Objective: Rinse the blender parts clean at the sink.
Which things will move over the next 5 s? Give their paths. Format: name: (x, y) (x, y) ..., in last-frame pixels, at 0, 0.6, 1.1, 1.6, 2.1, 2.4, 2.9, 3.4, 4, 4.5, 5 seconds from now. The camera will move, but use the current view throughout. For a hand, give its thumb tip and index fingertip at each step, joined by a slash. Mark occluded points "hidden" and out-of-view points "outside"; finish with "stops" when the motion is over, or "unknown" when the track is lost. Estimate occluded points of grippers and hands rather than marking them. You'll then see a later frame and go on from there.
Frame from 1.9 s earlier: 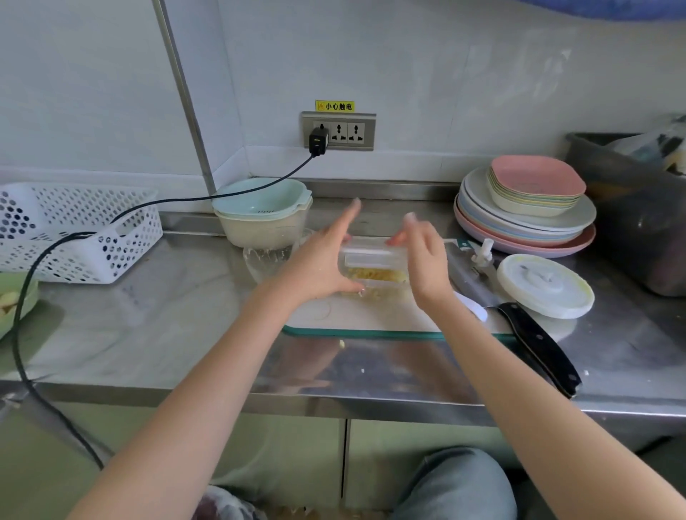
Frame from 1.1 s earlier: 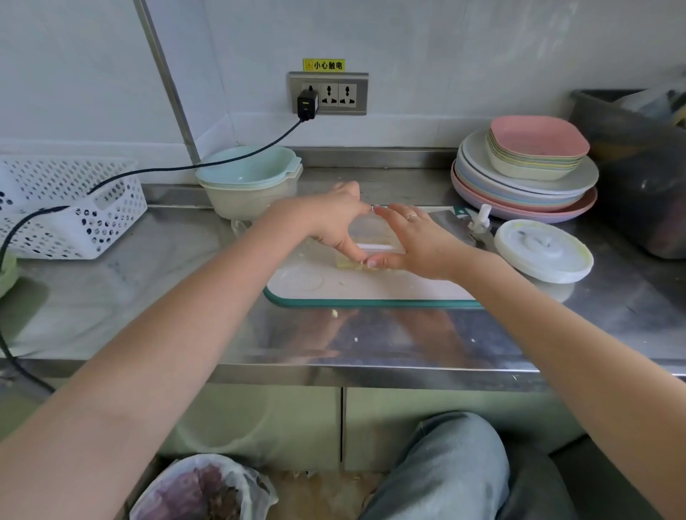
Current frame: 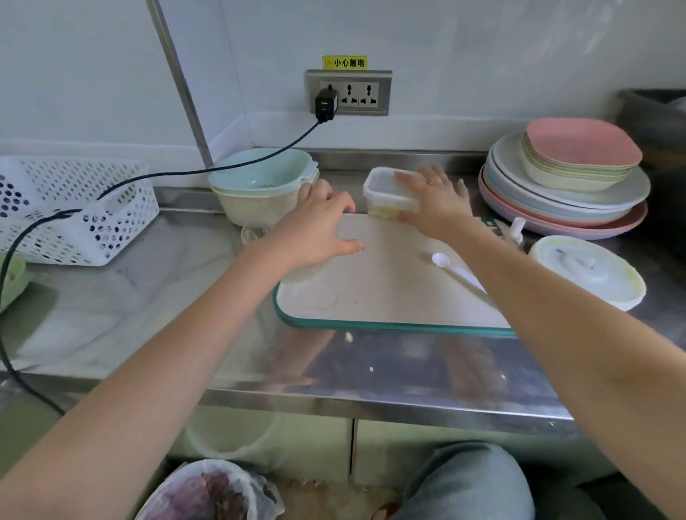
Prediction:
clear rectangular food storage container with lid: (392, 193) (412, 192) (412, 192) (412, 192) (412, 192) (412, 192) (412, 192) (412, 192) hidden hidden hidden
clear blender bowl: (268, 241) (353, 214) (367, 231) (363, 258) (379, 265) (379, 265) (379, 259) (660, 288) hidden hidden hidden
round white blender lid: (587, 272) (587, 272) (598, 223) (362, 215) (377, 226) (376, 225) (377, 229) (590, 208) hidden hidden hidden
blender blade with white shaft: (514, 231) (514, 231) (514, 231) (514, 231) (517, 227) (524, 186) (386, 205) (583, 155) hidden hidden hidden
left hand: (363, 244)/(352, 207) (386, 244)/(400, 213) (344, 226)/(328, 210) (319, 222)/(332, 222) (347, 225)/(353, 218) (348, 225)/(356, 213) (325, 190)/(348, 188) (539, 141)/(554, 126) unknown
right hand: (397, 215)/(399, 173) (548, 205)/(560, 181) (538, 219)/(641, 155) (340, 247)/(371, 153) (496, 235)/(522, 228) (508, 185)/(512, 205) (429, 171)/(409, 176) (604, 164)/(589, 157) unknown

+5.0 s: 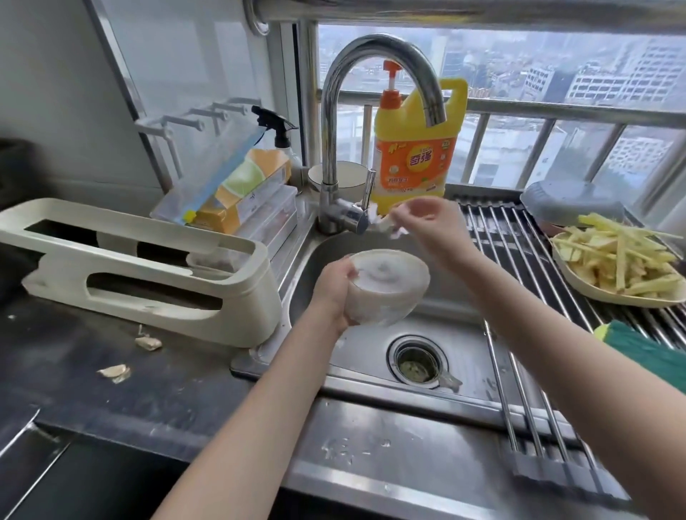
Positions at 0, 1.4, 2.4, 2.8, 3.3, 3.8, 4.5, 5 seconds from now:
clear blender bowl: (384, 300) (372, 271) (369, 273) (415, 253) (409, 272) (409, 278) (408, 256) (404, 266)
round white blender lid: (387, 273) (377, 352) stops
blender blade with white shaft: (388, 223) (416, 362) stops
chrome faucet lever: (368, 191) (368, 191) (373, 215) (378, 207) stops
left hand: (359, 271)/(370, 262) (346, 265)/(337, 238) (334, 272)/(343, 258) (381, 245)/(394, 230) (387, 290)/(392, 287) (389, 298)/(395, 288) (390, 221)/(399, 233) (364, 250)/(372, 266)
right hand: (391, 211)/(390, 216) (380, 314)/(386, 318) (379, 191)/(380, 220) (451, 222)/(423, 245) (425, 247)/(424, 240) (428, 248)/(417, 237) (442, 261)/(434, 244) (422, 236)/(422, 242)

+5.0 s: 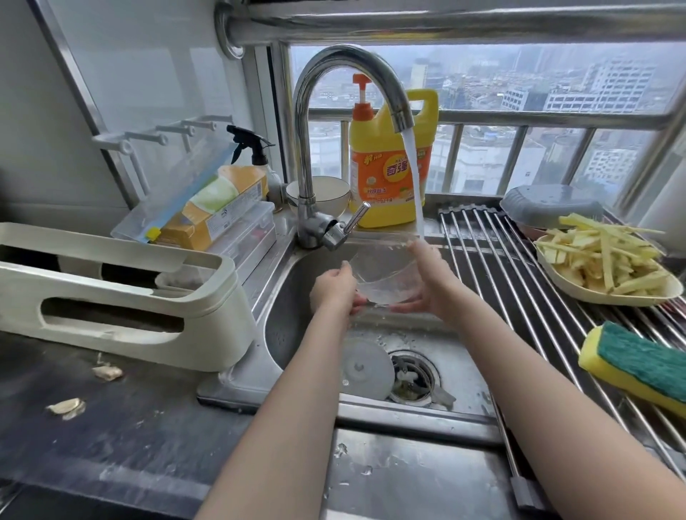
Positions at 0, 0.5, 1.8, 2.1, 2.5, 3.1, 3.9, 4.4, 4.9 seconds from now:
clear blender bowl: (387, 277) (381, 267) (380, 295) (376, 281) (382, 290) (392, 292) (391, 278) (384, 291) (380, 280)
left hand: (344, 263)/(354, 279) (362, 296)/(359, 281) (334, 264)/(368, 279) (354, 251)/(373, 268) (349, 296)/(364, 271) (374, 297)/(365, 302) (340, 265)/(356, 293) (358, 308)/(365, 284) (358, 314)/(366, 314)
right hand: (402, 244)/(403, 252) (419, 247)/(417, 242) (405, 257)/(402, 273) (415, 287)/(414, 280) (407, 266)/(413, 268) (425, 277)/(414, 261) (431, 270)/(422, 237) (410, 272)/(422, 268) (419, 277)/(413, 244)

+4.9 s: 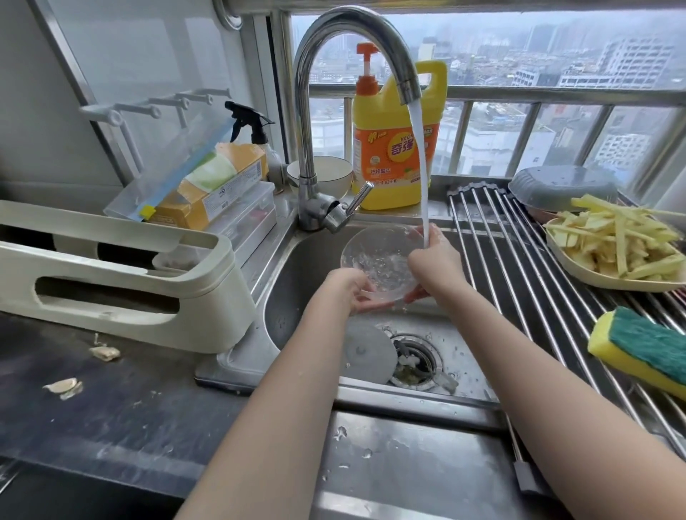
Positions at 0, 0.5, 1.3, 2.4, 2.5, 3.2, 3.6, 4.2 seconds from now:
clear blender bowl: (383, 264) (410, 314) (393, 287) (387, 283) (388, 280) (398, 241) (390, 266) (385, 267)
left hand: (360, 298)/(368, 298) (416, 224)/(425, 211) (384, 245)/(402, 212) (365, 270)/(369, 267) (375, 251)/(373, 270) (400, 278)/(391, 261) (368, 261)/(368, 246) (371, 273)/(371, 266)
right hand: (423, 261)/(417, 226) (412, 267)/(405, 257) (413, 261)/(408, 256) (395, 256)/(392, 221) (419, 252)/(401, 239) (442, 231)/(432, 207) (420, 249)/(411, 243) (413, 234)/(405, 211)

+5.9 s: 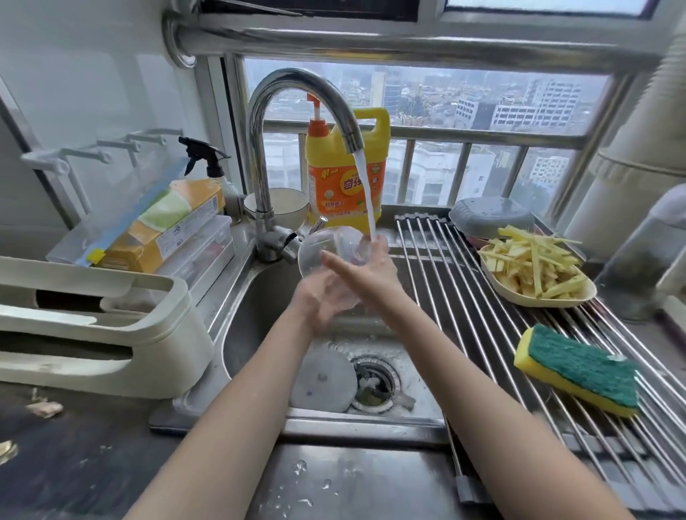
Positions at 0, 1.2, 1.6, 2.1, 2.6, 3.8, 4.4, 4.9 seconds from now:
clear blender bowl: (333, 266) (443, 255) stops
round white blender lid: (324, 381) (324, 381) (328, 382) (355, 276) (359, 277) (350, 283) (345, 277) (355, 269)
left hand: (328, 261)/(347, 263) (300, 361)/(292, 350) (309, 365)/(301, 362) (328, 264)/(353, 291) (323, 256)/(323, 256) (328, 249)/(332, 272) (311, 251)/(322, 264) (327, 247)/(352, 278)
right hand: (316, 256)/(364, 231) (346, 354)/(341, 350) (326, 380)/(345, 349) (364, 259)/(375, 256) (371, 246)/(384, 246) (360, 249)/(373, 255) (362, 250)/(368, 258) (385, 236)/(380, 248)

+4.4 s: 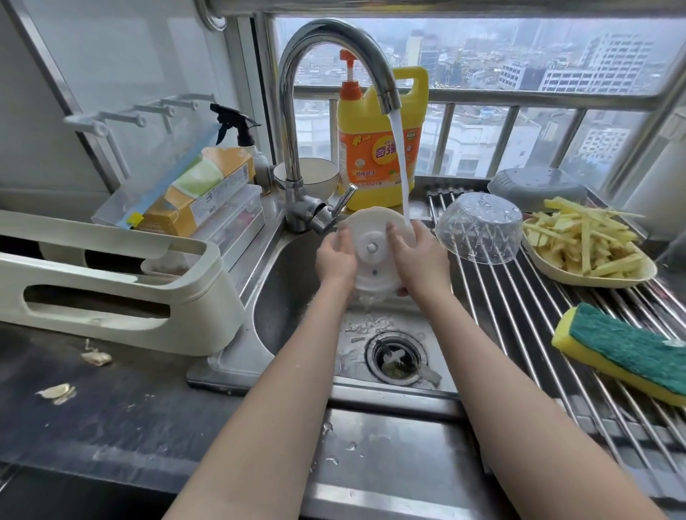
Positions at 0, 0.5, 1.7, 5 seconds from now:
round white blender lid: (374, 249) (385, 241) (385, 249) (499, 277)
left hand: (340, 221)/(350, 236) (356, 218)/(381, 251) (347, 220)/(359, 235) unknown
right hand: (393, 221)/(398, 230) (419, 207)/(412, 219) (399, 210)/(414, 212) unknown

